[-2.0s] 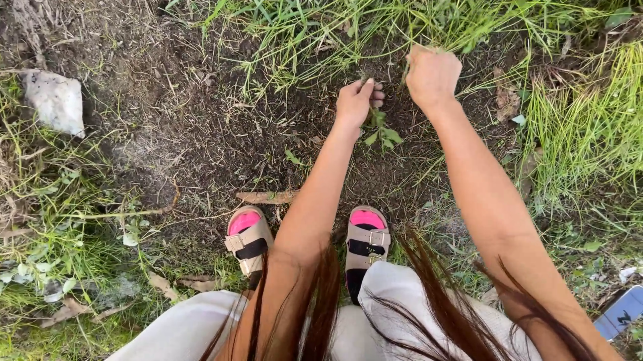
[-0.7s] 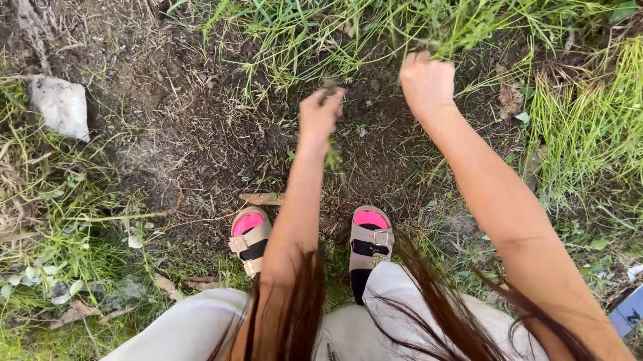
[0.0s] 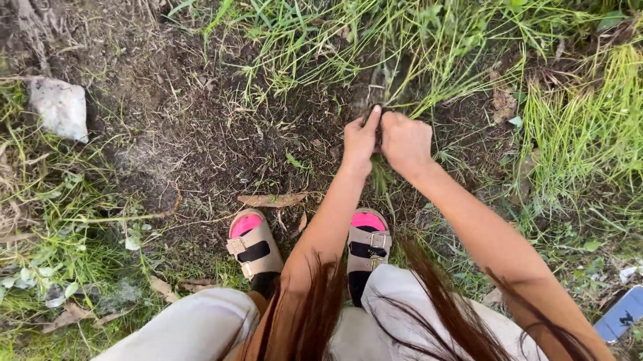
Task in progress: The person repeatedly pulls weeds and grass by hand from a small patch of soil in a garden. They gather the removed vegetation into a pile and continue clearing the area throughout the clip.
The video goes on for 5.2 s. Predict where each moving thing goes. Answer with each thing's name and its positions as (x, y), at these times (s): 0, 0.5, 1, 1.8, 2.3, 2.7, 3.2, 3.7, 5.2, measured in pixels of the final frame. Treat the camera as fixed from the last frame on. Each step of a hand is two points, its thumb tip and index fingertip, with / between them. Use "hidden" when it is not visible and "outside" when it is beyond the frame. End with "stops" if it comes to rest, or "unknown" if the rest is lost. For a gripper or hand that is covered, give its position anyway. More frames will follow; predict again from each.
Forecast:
leafy weed clump with muddy roots: (378, 145) (288, 97) (294, 98) (223, 111) (202, 104) (228, 106) (222, 108) (215, 99) (316, 102)
left hand: (379, 105)/(380, 121) (300, 110)/(297, 108) (295, 112)/(295, 117) (233, 121)/(226, 128) (225, 111)/(220, 122) (230, 117)/(223, 124) (214, 103)/(215, 118) (221, 101)/(224, 117) (307, 98)/(306, 94)
right hand: (386, 116)/(388, 128) (341, 121)/(337, 114) (321, 116)/(327, 118) (302, 136)/(296, 125) (305, 135)/(300, 128) (307, 134)/(302, 130) (311, 135)/(307, 131) (310, 133)/(306, 130) (313, 117)/(319, 101)

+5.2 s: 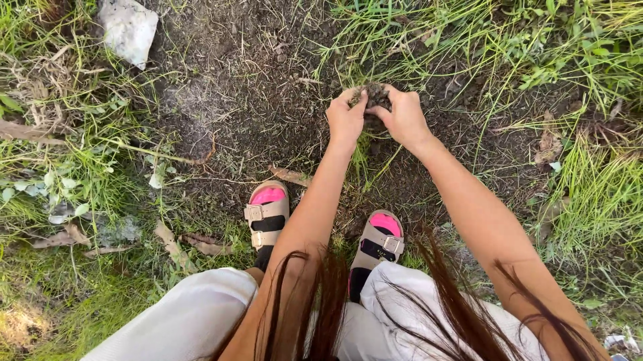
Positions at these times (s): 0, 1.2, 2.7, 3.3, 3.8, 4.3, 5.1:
leafy weed clump with muddy roots: (373, 97) (367, 95) (375, 89) (381, 86) (302, 50) (77, 18) hidden
left hand: (366, 91)/(364, 87) (360, 91)/(364, 97) (370, 99)/(376, 98) (370, 100)/(374, 101) (277, 60)/(283, 64) (116, 10)/outside (368, 2)/(376, 7)
right hand: (365, 111)/(375, 97) (369, 113)/(370, 80) (409, 72)/(397, 75) (382, 62)/(387, 75) (346, 17)/(348, 19) (349, 68)/(353, 54) (421, 70)/(408, 64)

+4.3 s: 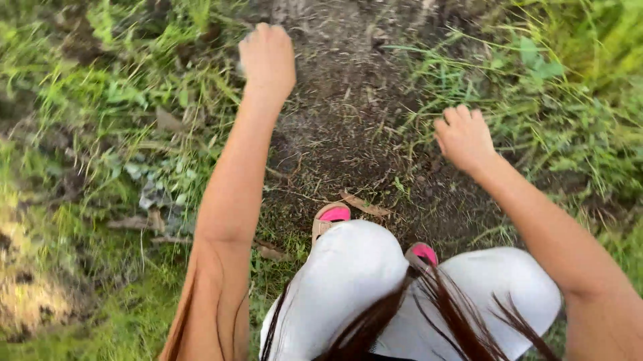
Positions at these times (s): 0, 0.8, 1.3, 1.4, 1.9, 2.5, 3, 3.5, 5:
bunch of green grass: hidden (540, 61) (540, 61) (535, 38) (494, 37) (474, 49) (482, 71) (475, 57) (476, 65)
left hand: (281, 56)/(277, 42) (452, 88)/(455, 92) (460, 117)/(467, 120) (443, 103)/(456, 98) (411, 83)/(416, 77) (422, 95)/(417, 91) (413, 92)/(422, 78) (409, 89)/(411, 99) (401, 76)/(406, 82)
right hand: (437, 133)/(439, 123) (481, 143)/(468, 135) (491, 98)/(488, 83) (494, 91)/(495, 73) (450, 88)/(459, 91) (455, 88)/(448, 91) (444, 154)/(429, 152) (439, 109)/(426, 110) (436, 123)/(433, 138)

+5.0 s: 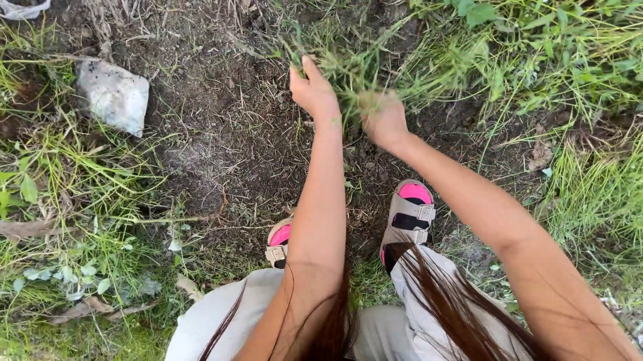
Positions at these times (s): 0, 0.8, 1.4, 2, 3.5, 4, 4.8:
bunch of green grass: (347, 72) (281, 62) (273, 47) (280, 50) (301, 41) (306, 40) (294, 42)
left hand: (301, 59)/(313, 60) (247, 59)/(267, 61) (266, 37)/(261, 41) (279, 46)/(265, 63) (299, 45)/(294, 44) (302, 49)/(298, 47) (298, 45)/(293, 42)
right hand: (366, 100)/(368, 120) (352, 60)/(326, 52) (375, 27)/(364, 26) (398, 6)/(393, 20) (369, 45)/(370, 47) (353, 80)/(365, 76) outside

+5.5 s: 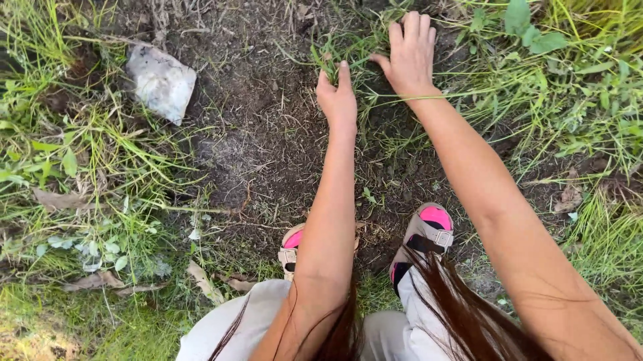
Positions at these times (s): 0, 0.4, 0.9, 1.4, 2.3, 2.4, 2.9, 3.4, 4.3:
bunch of green grass: (340, 54) (327, 51) (317, 52) (305, 58) (297, 57) (301, 56) (344, 41) (343, 71) (282, 56)
left hand: (342, 62)/(335, 64) (328, 60)/(324, 56) (317, 56)/(311, 56) (299, 58)/(297, 61) (295, 53)/(286, 43) (303, 53)/(294, 43) (346, 63)/(344, 41) (335, 94)/(337, 66) (292, 74)/(308, 83)
right hand: (369, 56)/(394, 31) (385, 41)/(380, 35) (370, 61)/(363, 59) (359, 65)/(375, 36) (374, 118)/(373, 113) (376, 99)/(371, 93) (348, 44)/(337, 29) (403, 99)/(397, 85) (361, 16)/(365, 23)

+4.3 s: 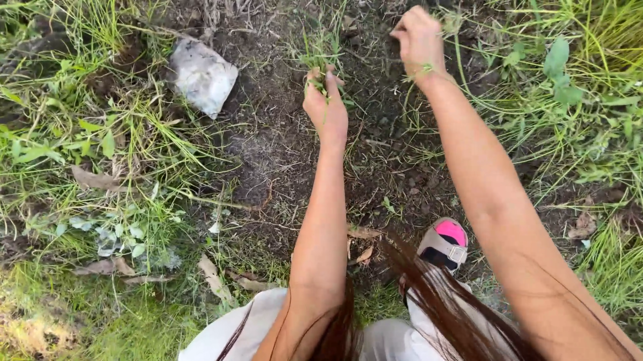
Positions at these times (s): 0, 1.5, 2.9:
bunch of green grass: (321, 55) (307, 56) (297, 67)
left hand: (328, 73)/(342, 83) (314, 67)/(322, 68) (303, 76)/(308, 72)
right hand: (396, 27)/(399, 33) (380, 17)/(375, 16) (372, 38)/(370, 40)

